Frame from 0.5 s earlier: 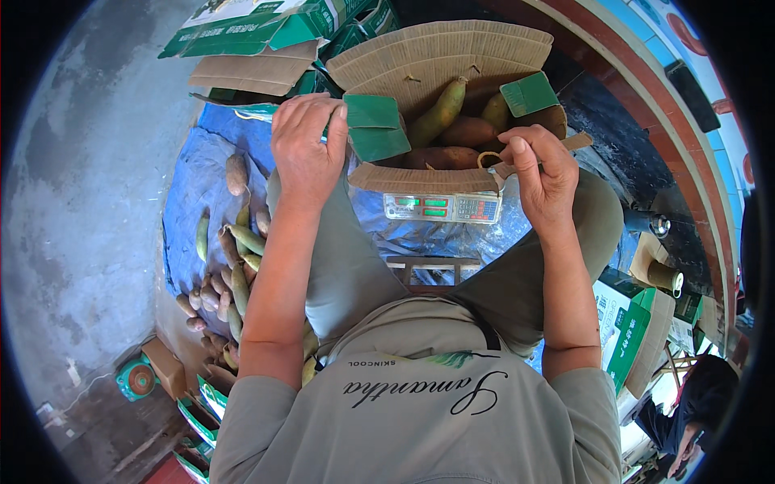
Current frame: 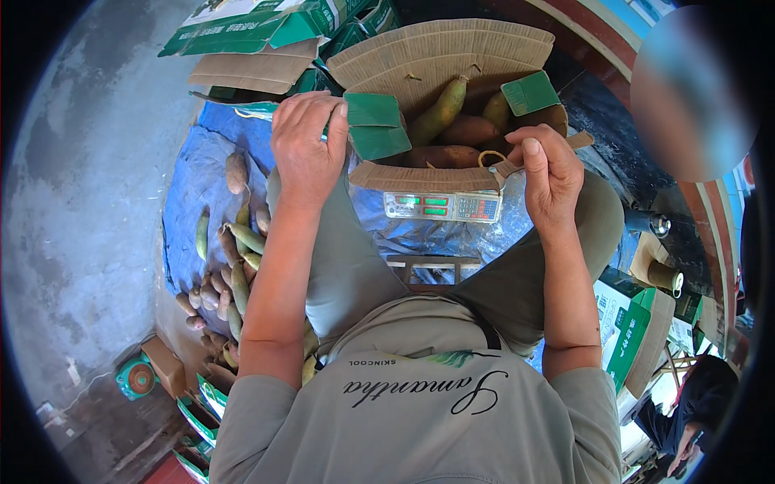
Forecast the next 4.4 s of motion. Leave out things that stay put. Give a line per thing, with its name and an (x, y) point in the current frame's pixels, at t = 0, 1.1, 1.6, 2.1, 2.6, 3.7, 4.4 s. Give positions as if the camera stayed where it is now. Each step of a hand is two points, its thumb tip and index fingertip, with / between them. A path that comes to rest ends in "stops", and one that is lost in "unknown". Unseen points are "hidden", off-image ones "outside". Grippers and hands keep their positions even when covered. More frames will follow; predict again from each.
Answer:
empty green and white cardboard box: (627, 336) (627, 336) (627, 336) (627, 336) (627, 336) (615, 344) (610, 313)
right hand: (524, 136)/(514, 140) (593, 109)/(578, 115) (588, 163)/(585, 170) (603, 251)/(605, 256) (598, 279)/(598, 279) (634, 329)/(658, 325) (636, 314)/(645, 312)

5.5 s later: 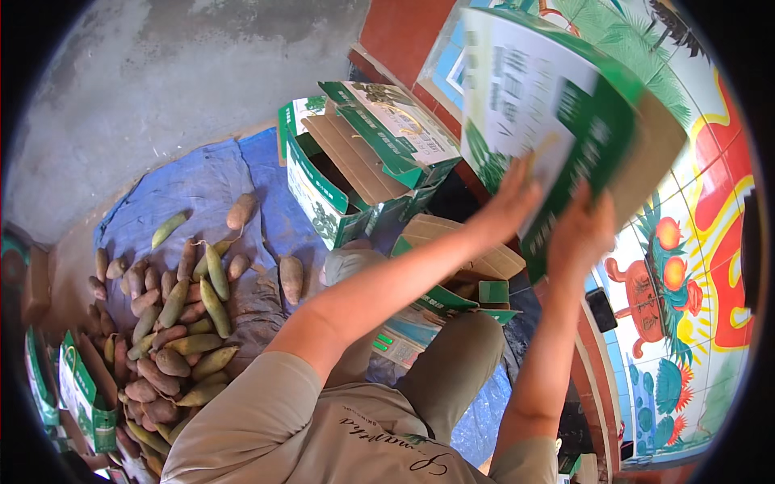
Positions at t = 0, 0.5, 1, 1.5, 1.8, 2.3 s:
empty green and white cardboard box: (551, 133) (427, 125) (422, 123) (406, 109) (408, 107) (427, 107)
left hand: (540, 192)/(529, 160) (378, 129)/(409, 139) (386, 129)/(387, 127) (362, 110)/(347, 101) (375, 133)/(348, 112) (427, 282)/(430, 266)
right hand: (585, 188)/(590, 191) (406, 158)/(408, 149) (444, 219)/(442, 203) (511, 313)/(512, 307) (499, 308)/(503, 304) (481, 286)/(486, 282)

